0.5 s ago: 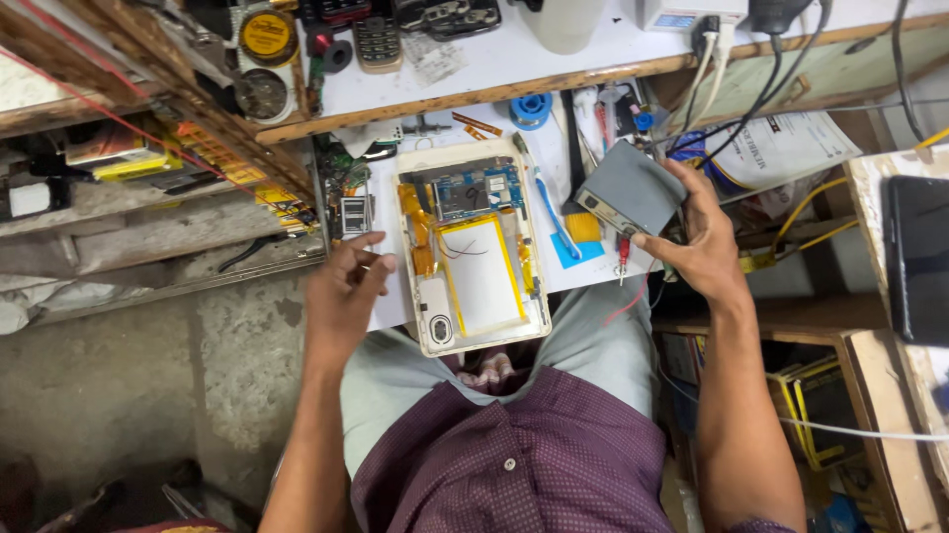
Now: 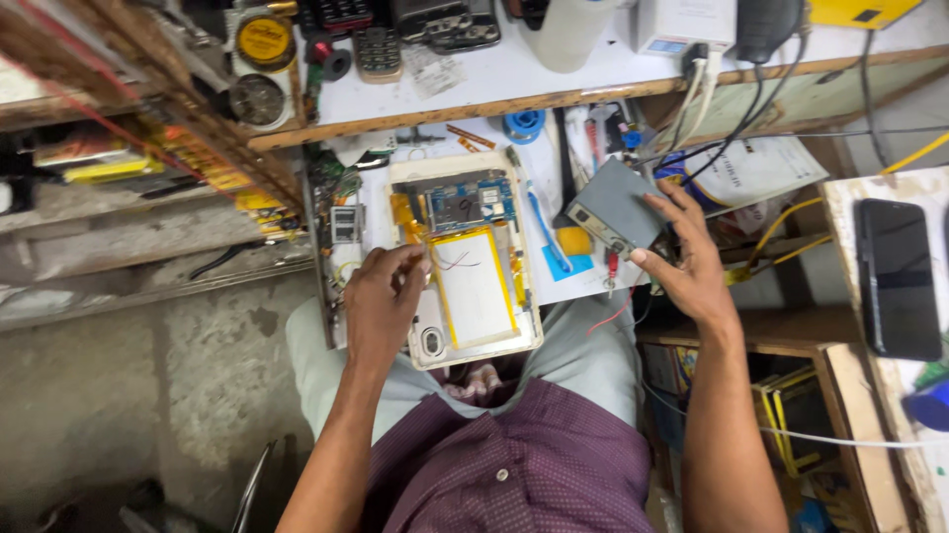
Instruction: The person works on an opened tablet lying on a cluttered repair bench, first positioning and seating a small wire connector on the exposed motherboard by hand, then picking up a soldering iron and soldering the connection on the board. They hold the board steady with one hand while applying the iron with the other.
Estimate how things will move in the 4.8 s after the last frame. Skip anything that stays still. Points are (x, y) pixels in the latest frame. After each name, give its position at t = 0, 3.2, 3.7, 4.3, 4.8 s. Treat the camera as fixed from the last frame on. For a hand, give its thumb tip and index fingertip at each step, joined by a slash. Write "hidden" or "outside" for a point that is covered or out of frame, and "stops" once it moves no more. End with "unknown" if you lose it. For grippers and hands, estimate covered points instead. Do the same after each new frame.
yellow soldering iron: hidden hidden (770, 252) (717, 244) (700, 251)
left hand: (422, 266)/(418, 249) (447, 263)/(429, 239) (441, 252)/(435, 240) (467, 263)/(460, 260) (444, 257)/(441, 246)

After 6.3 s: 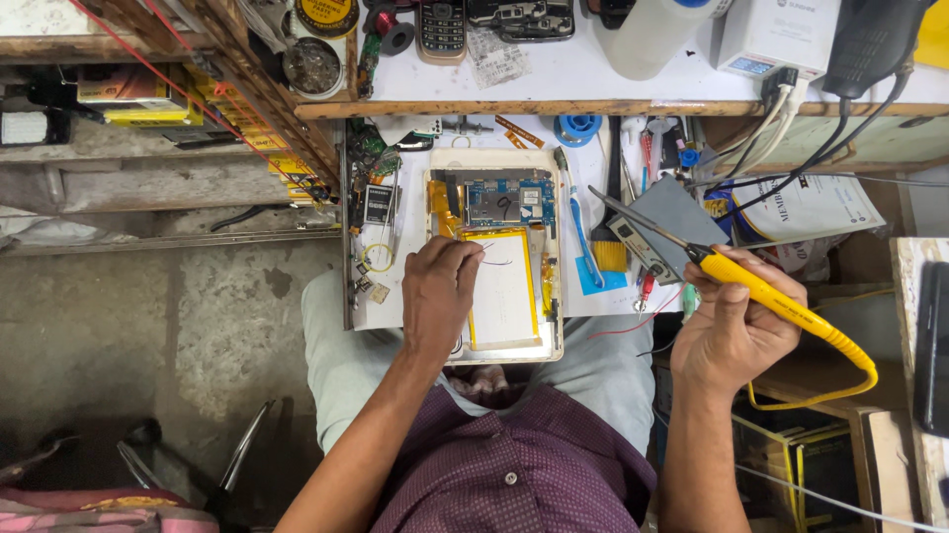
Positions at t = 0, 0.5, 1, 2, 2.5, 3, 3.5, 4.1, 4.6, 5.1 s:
yellow soldering iron: (724, 271) (713, 262) (693, 256) (603, 235) stops
left hand: (482, 257)/(477, 250) (483, 249)/(476, 246) (483, 241)/(478, 241) (485, 235)/(476, 241) stops
right hand: (738, 286)/(754, 268) (725, 273)/(740, 254) (700, 259)/(716, 246) (588, 236)/(604, 222) (582, 239)/(596, 223) stops

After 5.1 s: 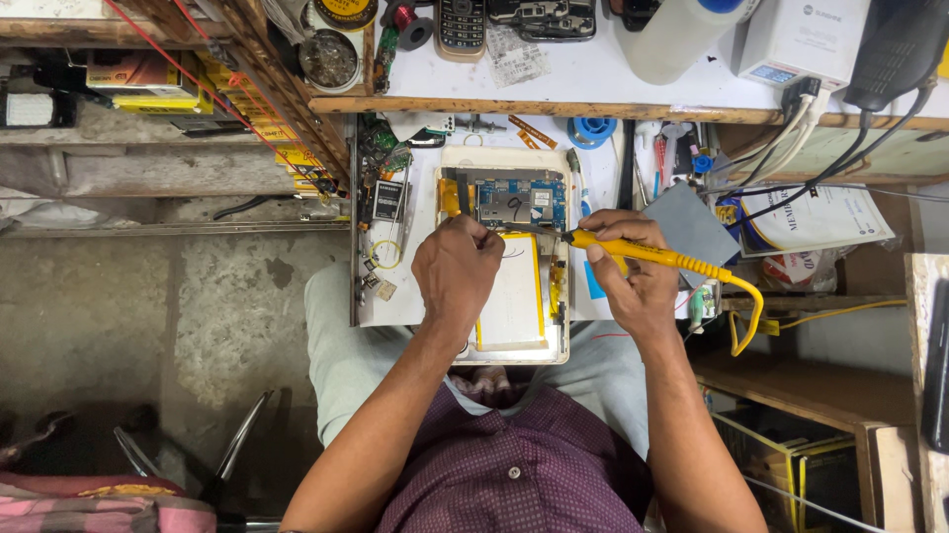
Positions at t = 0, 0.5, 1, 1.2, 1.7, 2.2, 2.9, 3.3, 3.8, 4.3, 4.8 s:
yellow soldering iron: (608, 244) (602, 256) (600, 262) (600, 262) (652, 255) (666, 260) (695, 296) (699, 306) (674, 296) (643, 260) (620, 241)
thin red and black battery wires: (509, 252) (509, 252) (506, 255) (506, 255) (507, 255) (506, 255) (507, 261) (503, 262) (495, 244) (493, 237) (488, 236)
left hand: (492, 236)/(482, 240) (492, 235)/(484, 238) (489, 239)/(481, 243) (489, 239)/(481, 243) (489, 238)/(481, 242) (488, 239)/(480, 243) (507, 275)/(500, 262) (503, 273)/(499, 264) (478, 250)/(475, 240) stops
right hand: (592, 250)/(605, 235) (583, 259)/(595, 245) (581, 265)/(592, 252) (581, 265)/(593, 251) (634, 250)/(654, 243) (652, 254)/(677, 248) (685, 292)/(708, 290) (688, 302)/(713, 298) (661, 289)/(686, 282) (632, 259)/(649, 248) (606, 241)/(620, 228)

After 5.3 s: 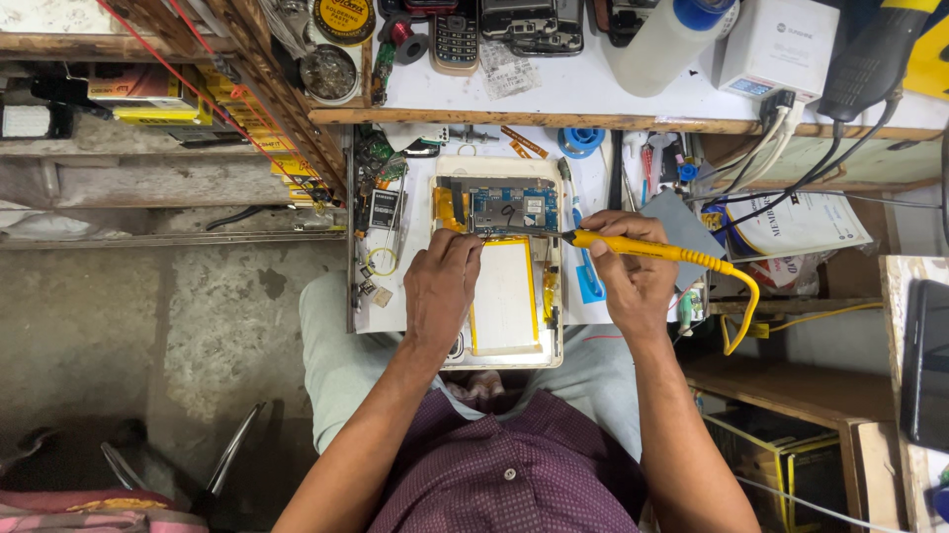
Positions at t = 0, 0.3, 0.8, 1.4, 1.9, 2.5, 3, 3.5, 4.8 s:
yellow soldering iron: (611, 243) (605, 240) (599, 240) (595, 242) (596, 240) (626, 239) (667, 249) (680, 269) (695, 299)
thin red and black battery wires: (486, 238) (487, 239) (488, 239) (488, 237) (488, 237) (488, 237) (486, 238) (482, 247) (473, 252)
left hand: (478, 253)/(473, 242) (477, 252)/(474, 240) (478, 252)/(474, 240) (480, 251)/(476, 238) (480, 249)/(476, 239) (480, 249)/(476, 238) (477, 250)/(473, 240) (471, 251)/(470, 238) (450, 260)/(449, 252)
right hand: (597, 243)/(609, 231) (591, 241)/(603, 228) (583, 243)/(593, 228) (577, 246)/(587, 232) (576, 245)/(586, 231) (612, 239)/(628, 228) (657, 245)/(679, 237) (671, 266)/(695, 260) (686, 294)/(710, 290)

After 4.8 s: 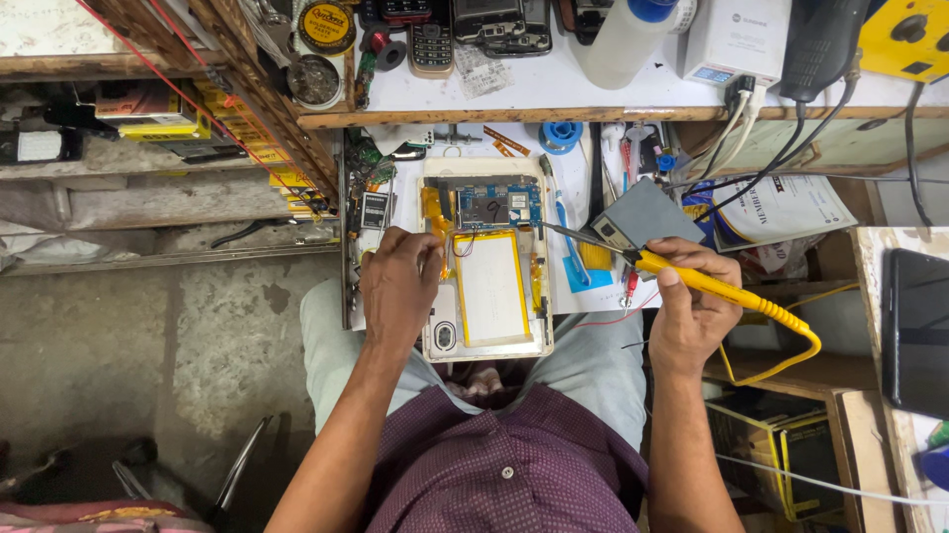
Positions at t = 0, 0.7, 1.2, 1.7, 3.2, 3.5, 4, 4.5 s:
yellow soldering iron: (673, 272) (670, 277) (671, 279) (667, 278) (660, 281) (660, 282) (658, 285) (650, 286)
left hand: (439, 252)/(438, 245) (450, 238)/(449, 228) (440, 235)/(437, 234) (443, 241)/(443, 231) (431, 244)/(439, 231) (446, 244)/(454, 228) (445, 246)/(445, 228) (452, 239)/(446, 240)
right hand: (663, 268)/(686, 263) (661, 272)/(682, 267) (663, 274)/(683, 269) (658, 275)/(678, 269) (648, 279)/(667, 271) (648, 280)/(667, 273) (647, 282)/(667, 275) (640, 283)/(659, 275)

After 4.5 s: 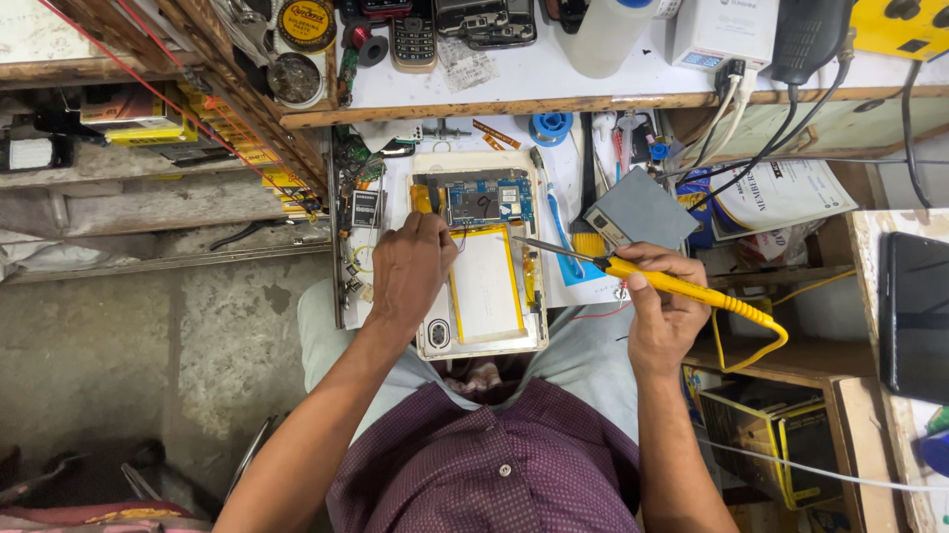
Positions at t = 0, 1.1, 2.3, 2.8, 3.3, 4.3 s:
yellow soldering iron: (642, 277) (610, 266) (564, 208) (562, 207) stops
right hand: (632, 273)/(651, 265) (599, 264)/(614, 254) (545, 206)/(564, 193) (542, 206)/(560, 193) stops

